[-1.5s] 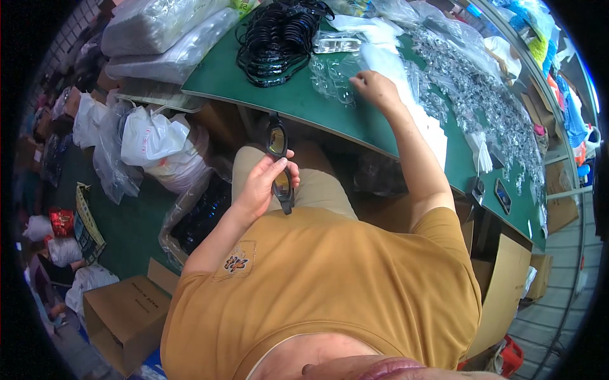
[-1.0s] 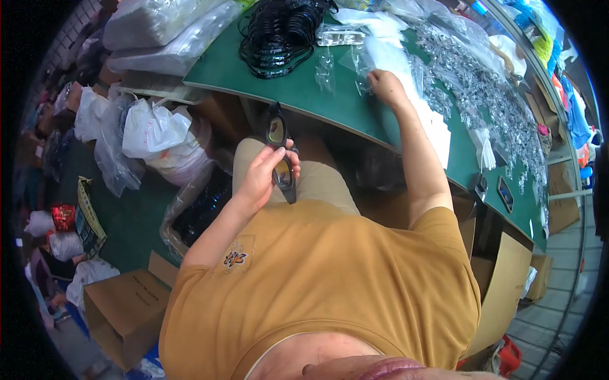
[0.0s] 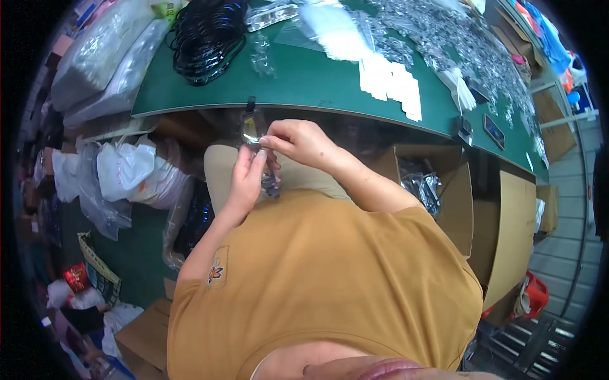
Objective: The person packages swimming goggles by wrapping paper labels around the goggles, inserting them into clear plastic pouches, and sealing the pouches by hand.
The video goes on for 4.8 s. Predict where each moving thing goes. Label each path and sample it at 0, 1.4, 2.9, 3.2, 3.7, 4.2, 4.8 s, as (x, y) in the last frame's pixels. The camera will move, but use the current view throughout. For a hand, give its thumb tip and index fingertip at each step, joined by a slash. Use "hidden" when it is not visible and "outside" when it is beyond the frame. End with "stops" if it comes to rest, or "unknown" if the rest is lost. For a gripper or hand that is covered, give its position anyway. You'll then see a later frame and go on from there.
black swimming goggles with mirrored lenses: (259, 150) (282, 148) (270, 154) (230, 140) (228, 154) (229, 147) (260, 153)
clear protective lens film: (258, 144) (281, 143) hidden hidden hidden hidden hidden
white paper label: hidden hidden (261, 137) (221, 132) (213, 139) (238, 142) (256, 158)
left hand: (260, 151)/(264, 144) (284, 149)/(293, 145) (265, 147)/(282, 132) (227, 139)/(233, 125) (217, 148)/(234, 131) (240, 151)/(241, 146) (259, 161)/(266, 156)
right hand: (264, 144)/(275, 144) (329, 139)/(325, 135) (301, 125)/(290, 140) (295, 127)/(282, 133) (278, 126)/(250, 145) (266, 121)/(264, 111) (259, 121)/(261, 114)

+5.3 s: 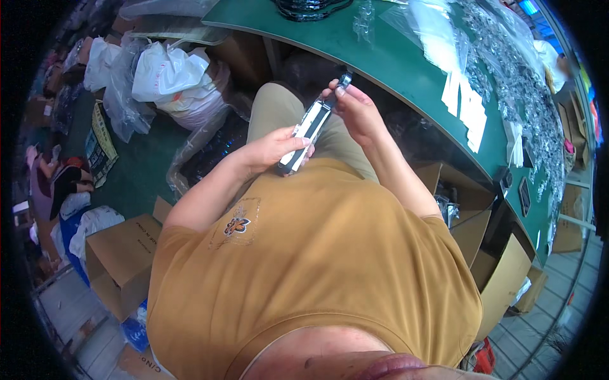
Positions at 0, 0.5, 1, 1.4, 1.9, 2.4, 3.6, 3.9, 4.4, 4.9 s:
black swimming goggles with mirrored lenses: (311, 126) (302, 139) (303, 157) (338, 136) (343, 141) (345, 141) (351, 138) (347, 139) (370, 138) (366, 122)
white paper label: (305, 133) (298, 145) (304, 155) hidden hidden hidden hidden hidden hidden hidden
clear plastic pouch: hidden hidden hidden hidden (411, 17) (392, 81) (389, 54) (377, 60) (310, 133) (328, 123)
left hand: (308, 141)/(312, 143) (305, 123)/(320, 137) (315, 141)/(324, 152) (340, 106)/(343, 132) (423, 49)/(423, 24) (378, 94)/(382, 69) (384, 101)/(397, 70) (373, 94)/(377, 85) (313, 122)/(310, 123) (315, 120)/(307, 118)
right hand: (339, 91)/(330, 85) (331, 129)/(314, 119) (321, 158)/(311, 138) (348, 147)/(351, 134) (352, 152)/(352, 145) (353, 152)/(353, 145) (353, 152)/(357, 144) (351, 152)/(354, 142) (354, 148)/(356, 145) (346, 130)/(350, 123)

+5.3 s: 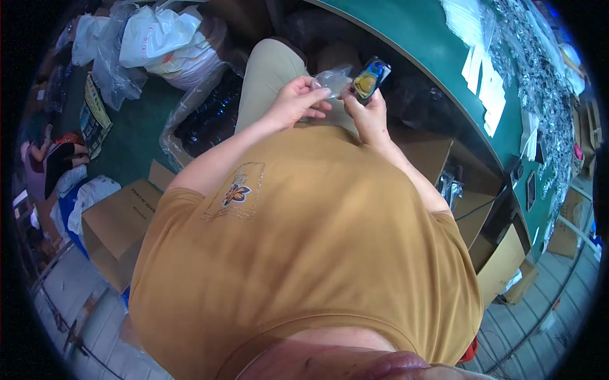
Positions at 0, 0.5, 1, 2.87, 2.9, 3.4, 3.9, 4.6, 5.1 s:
black swimming goggles with mirrored lenses: (367, 83) (340, 103) (338, 94) (325, 85) (326, 85) (326, 84) (324, 85) (313, 84) (319, 81)
clear plastic pouch: (332, 83) (331, 77) (311, 47) (305, 58) (306, 58) (309, 55) (298, 62) (307, 73) (317, 80)
left hand: (325, 87)/(322, 90) (323, 81)/(325, 75) (319, 93)/(319, 89) (318, 93)/(314, 83) (318, 92)/(315, 81) (318, 91)/(316, 79) (310, 88)/(309, 83) (310, 94)/(314, 90) (324, 106)/(318, 96)
right hand: (344, 94)/(350, 87) (342, 121)/(358, 107) (341, 82)/(327, 95) (333, 103)/(331, 96) (333, 105)/(333, 96) (328, 105)/(336, 93) (337, 103)/(330, 91) (328, 99)/(324, 90) (325, 91)/(331, 90)

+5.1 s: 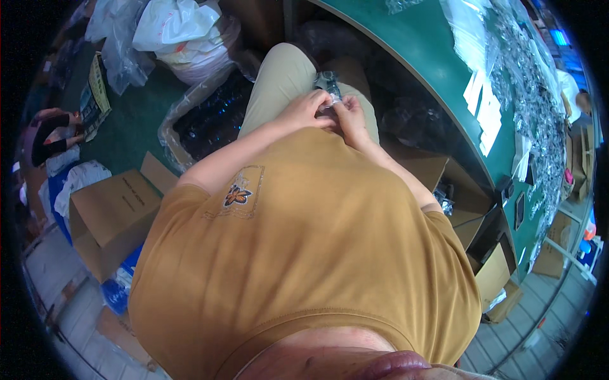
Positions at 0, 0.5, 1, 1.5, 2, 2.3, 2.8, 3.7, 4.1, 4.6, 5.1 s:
black swimming goggles with mirrored lenses: (328, 90) (326, 99) (325, 133) (328, 124) (331, 118) (334, 122) (335, 116) (320, 119) stops
clear plastic pouch: (327, 88) (328, 99) (324, 133) (328, 126) (332, 120) (335, 121) (338, 114) (324, 117) (324, 111) stops
left hand: (331, 115)/(327, 104) (320, 114)/(314, 110) (314, 128)/(303, 122) (325, 141)/(326, 127) (326, 134)/(324, 128) (330, 119)/(328, 117) (334, 109)/(329, 105) (309, 112)/(300, 108) (321, 111)/(328, 81) (322, 109)/(325, 98) (323, 110)/(326, 93)
right hand: (333, 100)/(339, 100) (342, 109)/(341, 103) (332, 101)/(317, 124) (336, 96)/(320, 115) (343, 94)/(324, 111) (353, 96)/(331, 110) (348, 111)/(354, 102) (345, 110)/(337, 110) (349, 102)/(342, 101) (353, 107)/(350, 105) (349, 106)/(347, 107)

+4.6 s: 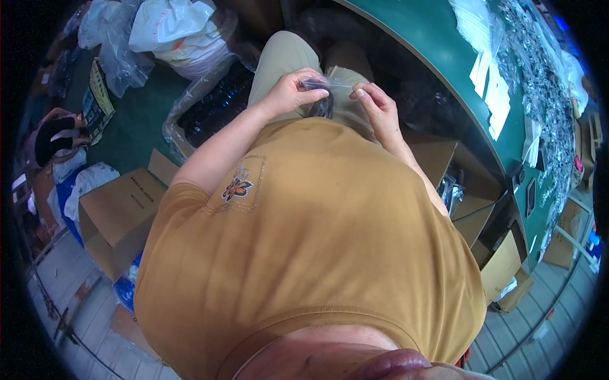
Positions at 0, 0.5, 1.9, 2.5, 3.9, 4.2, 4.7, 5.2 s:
black swimming goggles with mirrored lenses: (323, 103) (323, 104) (325, 101) (325, 98) (328, 92) (328, 91) (326, 94) (321, 103)
left hand: (325, 96)/(327, 85) (326, 97)/(328, 80) (329, 101)/(329, 71) (333, 105)/(335, 72) (340, 102)/(340, 72) (338, 104)/(338, 78) (337, 104)/(338, 77) (314, 95)/(315, 90)
right hand: (356, 93)/(353, 91) (352, 91)/(350, 93) (343, 95)/(344, 91) (341, 97)/(340, 92) (339, 87)/(336, 82) (339, 87)/(335, 82) (334, 88)/(332, 84) (329, 93)/(329, 89)

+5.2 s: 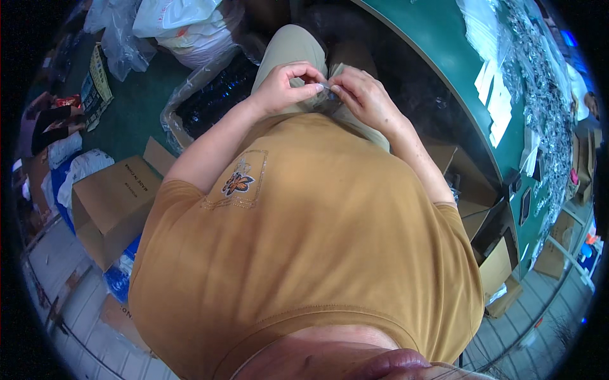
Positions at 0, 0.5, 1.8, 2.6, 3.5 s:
clear plastic pouch: (325, 96) (326, 96) (331, 89) (333, 89) (338, 91)
left hand: (319, 89)/(320, 85) (319, 89)/(319, 87) (339, 94)/(340, 86) (344, 98)/(343, 88) (342, 95)/(339, 84)
right hand: (335, 88)/(335, 84) (334, 91)/(335, 85) (344, 84)/(343, 76) (341, 85)/(340, 83) (351, 75)/(350, 73)

